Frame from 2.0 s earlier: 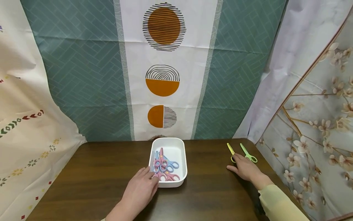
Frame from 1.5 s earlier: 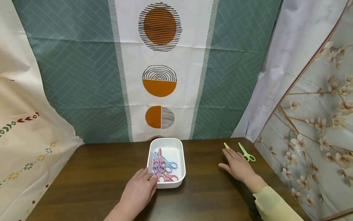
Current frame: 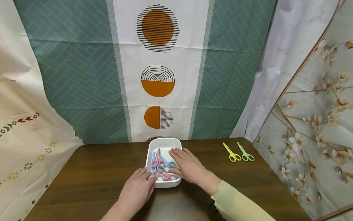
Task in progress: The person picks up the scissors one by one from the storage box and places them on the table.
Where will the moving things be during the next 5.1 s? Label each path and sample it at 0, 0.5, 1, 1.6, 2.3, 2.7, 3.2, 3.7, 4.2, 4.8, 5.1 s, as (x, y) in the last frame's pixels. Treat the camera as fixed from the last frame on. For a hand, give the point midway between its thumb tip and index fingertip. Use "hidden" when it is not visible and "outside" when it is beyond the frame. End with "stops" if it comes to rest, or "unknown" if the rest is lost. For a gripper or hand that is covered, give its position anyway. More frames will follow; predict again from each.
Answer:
right hand: (168, 162) (164, 163) (158, 164) (154, 170) (157, 172) (156, 169) (158, 169) stops

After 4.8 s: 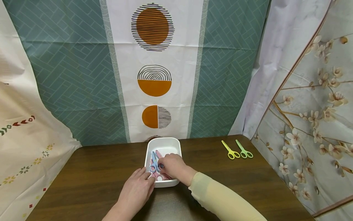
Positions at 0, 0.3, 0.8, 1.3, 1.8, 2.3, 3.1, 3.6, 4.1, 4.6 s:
pink scissors: (160, 157) (160, 157) (160, 156) (163, 154) (167, 152) (173, 151) (190, 149) (204, 159) (207, 166) (207, 168)
right hand: (159, 169) (158, 169) (159, 169) (161, 165) (164, 163) (171, 162) (188, 161) (201, 170) (205, 178) (204, 179)

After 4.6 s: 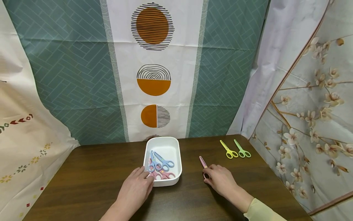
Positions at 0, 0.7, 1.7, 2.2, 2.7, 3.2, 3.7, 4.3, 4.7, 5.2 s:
pink scissors: (206, 167) (205, 167) (207, 164) (210, 160) (212, 157) (214, 154) (215, 152) (217, 150) stops
right hand: (203, 178) (202, 179) (203, 178) (205, 173) (208, 170) (209, 166) (210, 165) (212, 161) stops

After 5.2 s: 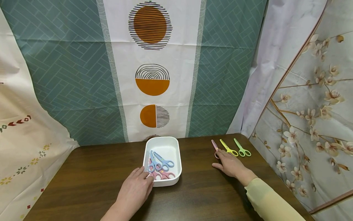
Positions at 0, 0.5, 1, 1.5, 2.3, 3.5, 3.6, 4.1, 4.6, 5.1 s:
right hand: (213, 159) (214, 159) (214, 159) (211, 156) (183, 155) (165, 164) (164, 164) (163, 164) (161, 165) (162, 167)

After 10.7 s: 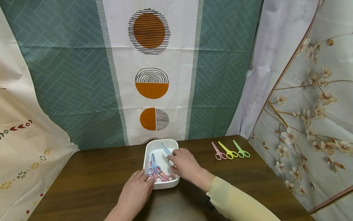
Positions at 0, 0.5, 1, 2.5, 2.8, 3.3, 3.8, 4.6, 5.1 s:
blue scissors: (170, 154) (176, 152) (186, 150) (196, 167) (196, 167) (196, 167) (196, 167) (196, 167) (199, 164)
right hand: (168, 163) (175, 160) (183, 158) (194, 174) (194, 175) (194, 176) (194, 183) (192, 181) (194, 178)

